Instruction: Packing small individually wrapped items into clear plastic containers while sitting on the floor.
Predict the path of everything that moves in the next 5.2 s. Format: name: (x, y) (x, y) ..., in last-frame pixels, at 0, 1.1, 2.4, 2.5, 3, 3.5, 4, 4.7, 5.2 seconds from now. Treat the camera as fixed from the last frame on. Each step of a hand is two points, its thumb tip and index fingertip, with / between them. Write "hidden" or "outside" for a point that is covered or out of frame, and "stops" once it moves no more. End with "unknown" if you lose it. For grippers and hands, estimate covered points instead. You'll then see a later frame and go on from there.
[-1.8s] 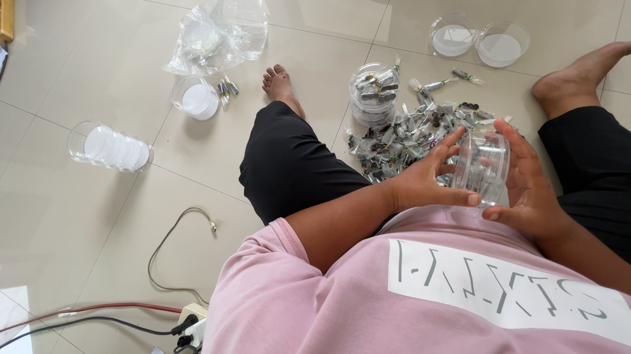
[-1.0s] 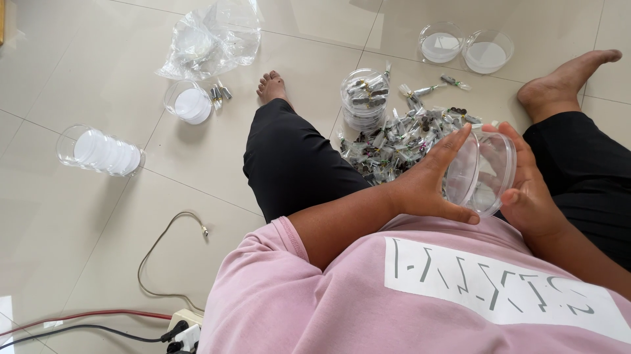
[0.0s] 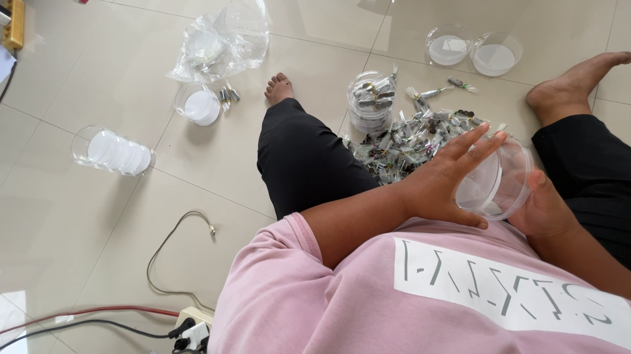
clear round tub with white liner: (488, 178) (490, 181) (485, 177) (484, 178) (481, 172) (486, 169) (474, 178) (445, 188) (410, 147)
clear round plastic lid: (505, 178) (506, 181) (509, 179) (506, 180) (505, 174) (508, 172) (495, 180) (467, 190) (520, 178)
left hand: (481, 228)/(502, 139) (483, 231)/(503, 140) (487, 208)/(476, 129) (486, 190)/(472, 132) (486, 183)/(468, 127) (494, 217)/(490, 125) (469, 162)/(470, 144) (430, 157)/(461, 172) (369, 133)/(410, 131)
right hand: (539, 172)/(495, 143) (540, 176)/(496, 146) (507, 205)/(511, 135) (492, 218)/(508, 140) (500, 210)/(516, 127) (531, 190)/(504, 135) (473, 225)/(506, 147) (455, 232)/(459, 178) (534, 205)/(516, 142)

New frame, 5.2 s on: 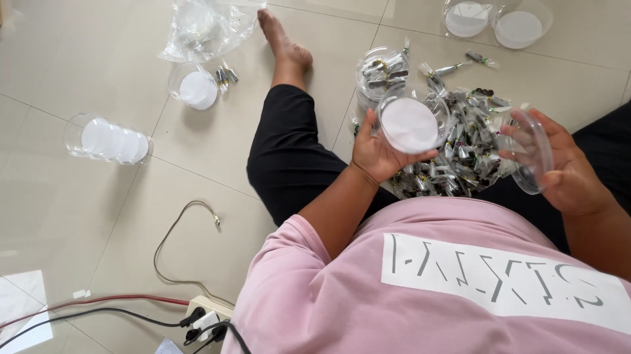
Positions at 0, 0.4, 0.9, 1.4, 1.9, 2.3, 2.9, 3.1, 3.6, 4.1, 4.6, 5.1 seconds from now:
clear round tub with white liner: (412, 122) (383, 83) (387, 57) (384, 50) (394, 42) (403, 38) stops
clear round plastic lid: (529, 150) (579, 116) (553, 118) (568, 104) (567, 97) (595, 85) (588, 86) stops
wrapped candy with green twist tie: hidden hidden hidden hidden hidden hidden hidden hidden hidden hidden (443, 115) (460, 131)
left hand: (368, 109)/(412, 105) (355, 77)/(373, 77) (353, 67)/(345, 61) (351, 63)/(344, 57) (345, 46)/(348, 47) (391, 100)/(372, 96) (428, 147)/(434, 126) (412, 117)/(411, 104) (395, 133)/(384, 113) (386, 129)/(396, 121) (433, 114)/(440, 105) (456, 135)/(457, 124)
right hand: (543, 178)/(527, 110) (627, 128)/(570, 106) (570, 125)/(552, 114) (584, 105)/(577, 98) (582, 101)/(602, 95) (554, 107)/(580, 85) (525, 121)/(538, 97) (524, 123)/(534, 100) (515, 126)/(522, 102) (513, 125)/(519, 103) (462, 141)/(459, 136) (466, 140)/(462, 152)

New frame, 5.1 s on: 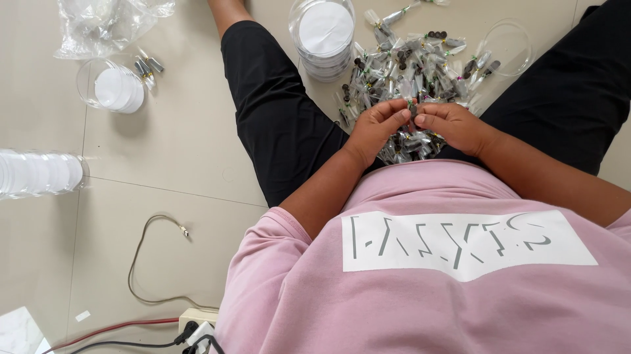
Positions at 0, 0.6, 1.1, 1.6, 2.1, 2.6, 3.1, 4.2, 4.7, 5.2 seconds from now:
wrapped candy with green twist tie: (412, 109) (431, 103) (442, 104) (446, 106) (448, 110) (441, 107) (440, 109) (435, 114) (430, 119) (438, 114)
left hand: (409, 113)/(409, 102) (423, 100)/(430, 96) (438, 120)/(439, 91) (440, 126)/(440, 92) (442, 127)/(444, 94) (436, 124)/(437, 91) (435, 122)/(439, 94) (431, 132)/(433, 104) (424, 129)/(430, 107) (428, 132)/(439, 107)
right hand: (418, 117)/(417, 129) (442, 120)/(447, 108) (445, 112)/(449, 106) (447, 108)/(447, 108) (457, 103)/(454, 112) (446, 109)/(451, 107) (446, 107)/(446, 109) (445, 120)/(448, 112) (441, 117)/(443, 115) (449, 114)/(443, 119)

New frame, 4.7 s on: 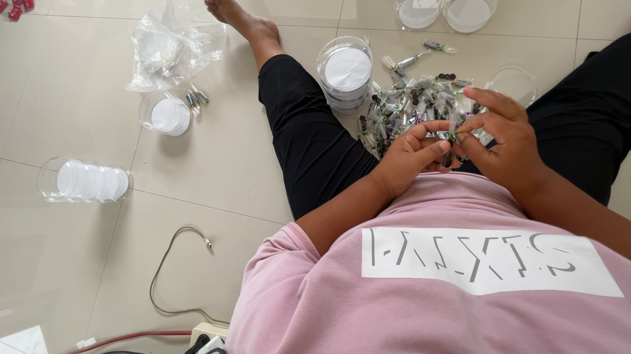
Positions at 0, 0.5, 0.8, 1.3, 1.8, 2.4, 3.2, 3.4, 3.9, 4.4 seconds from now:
wrapped candy with green twist tie: (451, 139) (459, 135) (458, 132) (455, 127) (455, 132) (449, 130) (444, 133) (440, 136) (445, 138) (446, 142)
left hand: (444, 147)/(451, 127) (448, 151)/(459, 128) (449, 147)/(452, 123) (443, 136)/(446, 122) (450, 143)/(450, 127) (438, 135)/(443, 126) (437, 140)/(439, 134) (436, 137)/(450, 135) (440, 141)/(446, 143) (442, 145)/(444, 148)
right hand: (462, 137)/(464, 135) (469, 134)/(463, 138) (468, 133)/(467, 133) (467, 127)/(468, 123) (462, 131)/(464, 131) (462, 131)/(462, 135) (450, 150)/(455, 134) (448, 158)/(449, 124) (448, 149)/(448, 134) (451, 144)/(454, 142)

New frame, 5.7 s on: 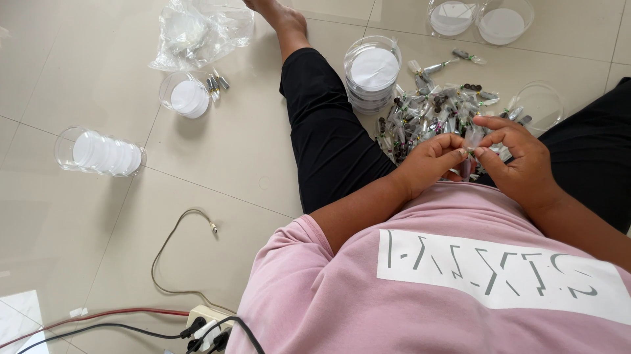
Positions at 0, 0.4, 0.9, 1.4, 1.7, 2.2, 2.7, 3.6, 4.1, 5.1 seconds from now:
left hand: (463, 155)/(469, 152) (464, 156)/(466, 157) (467, 159)/(465, 157) (464, 155)/(464, 156) (462, 155)/(464, 154) (466, 157)/(467, 152) (459, 143)/(467, 141) (463, 146)/(467, 139) (466, 152)/(469, 142) (466, 144)/(466, 135)
right hand: (482, 155)/(483, 151) (480, 156)/(486, 154) (481, 158)/(481, 153) (480, 158)/(481, 152) (479, 157)/(479, 150) (485, 154)/(482, 141) (489, 148)/(482, 135) (480, 150)/(483, 145) (482, 148)/(488, 149) (485, 139)/(482, 139)

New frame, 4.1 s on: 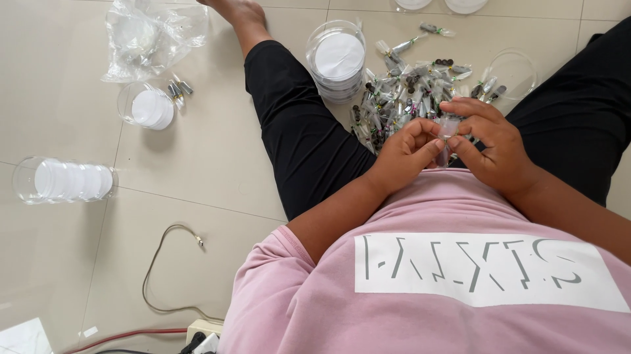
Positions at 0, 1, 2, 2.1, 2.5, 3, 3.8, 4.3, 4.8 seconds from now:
wrapped candy with green twist tie: (445, 141) (441, 135) (445, 145) (440, 146) (439, 151) (445, 151) stops
left hand: (438, 146)/(441, 136) (437, 138)/(437, 129) (437, 152)/(443, 142) (432, 153)/(434, 143) (430, 153)/(433, 143) (438, 160)/(443, 145) (441, 165)/(453, 144) (438, 162)/(444, 142) (437, 161)/(443, 143)
right hand: (453, 142)/(458, 143) (455, 132)/(453, 133) (456, 142)/(461, 149) (455, 152)/(452, 144) (451, 160)/(447, 149) (453, 159)/(460, 163) (456, 155)/(462, 158) (455, 155)/(459, 159) (453, 153)/(456, 155)

